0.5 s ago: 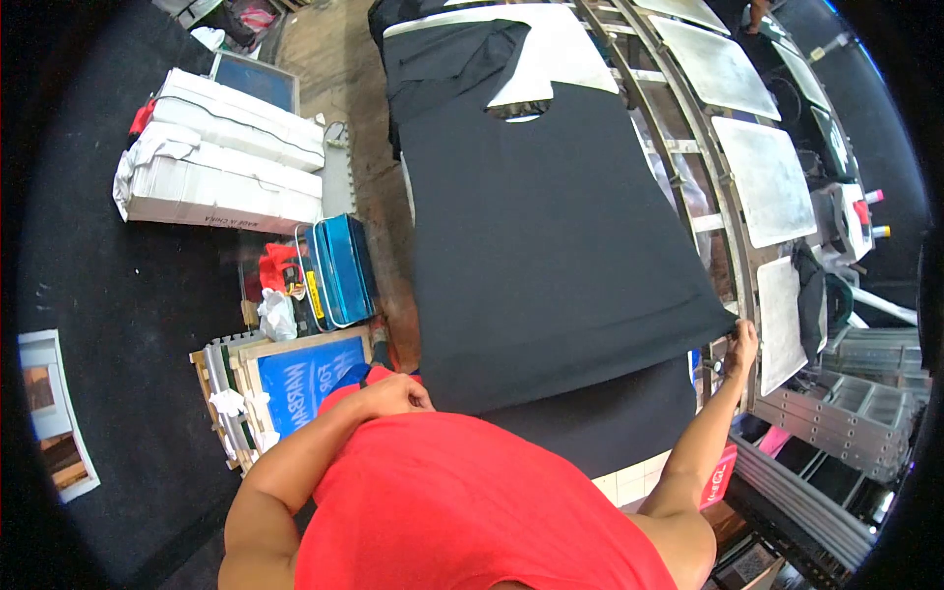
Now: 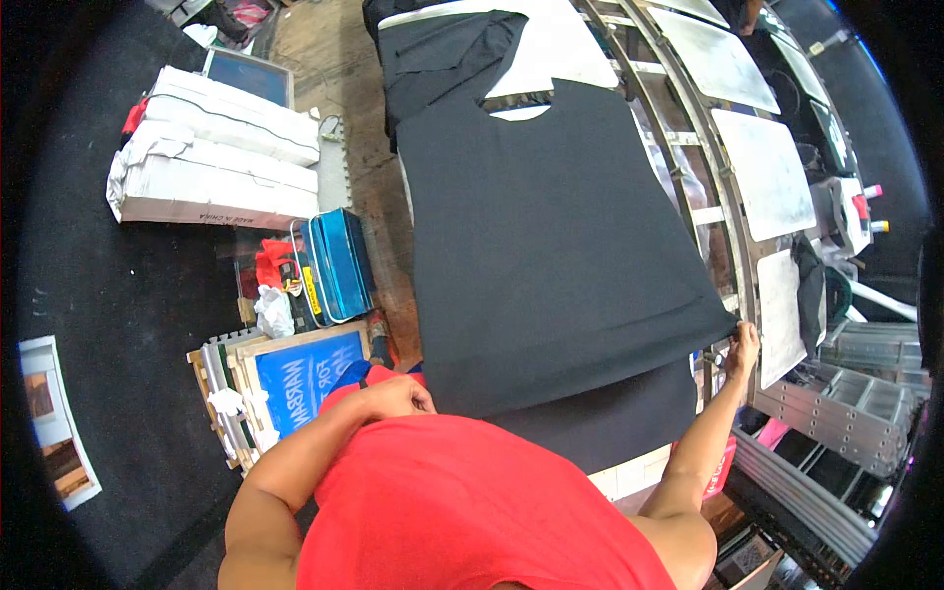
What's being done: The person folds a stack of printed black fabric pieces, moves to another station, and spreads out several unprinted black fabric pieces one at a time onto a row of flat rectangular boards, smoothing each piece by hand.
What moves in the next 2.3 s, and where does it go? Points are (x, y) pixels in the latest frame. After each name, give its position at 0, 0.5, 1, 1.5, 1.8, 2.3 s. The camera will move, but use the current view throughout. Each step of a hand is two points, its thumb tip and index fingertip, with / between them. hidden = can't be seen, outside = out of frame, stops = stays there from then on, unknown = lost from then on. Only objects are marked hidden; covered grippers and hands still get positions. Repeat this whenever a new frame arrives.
left hand: (432, 416)/(430, 415) (431, 418)/(428, 418) (431, 421)/(429, 420) (430, 425)/(429, 424) (431, 423)/(431, 423) (441, 246)/(444, 253)
right hand: (742, 318)/(740, 323) (740, 323)/(738, 325) (737, 328)/(735, 331) (738, 329)/(734, 332) (736, 333)/(732, 334) (732, 338)/(728, 340)

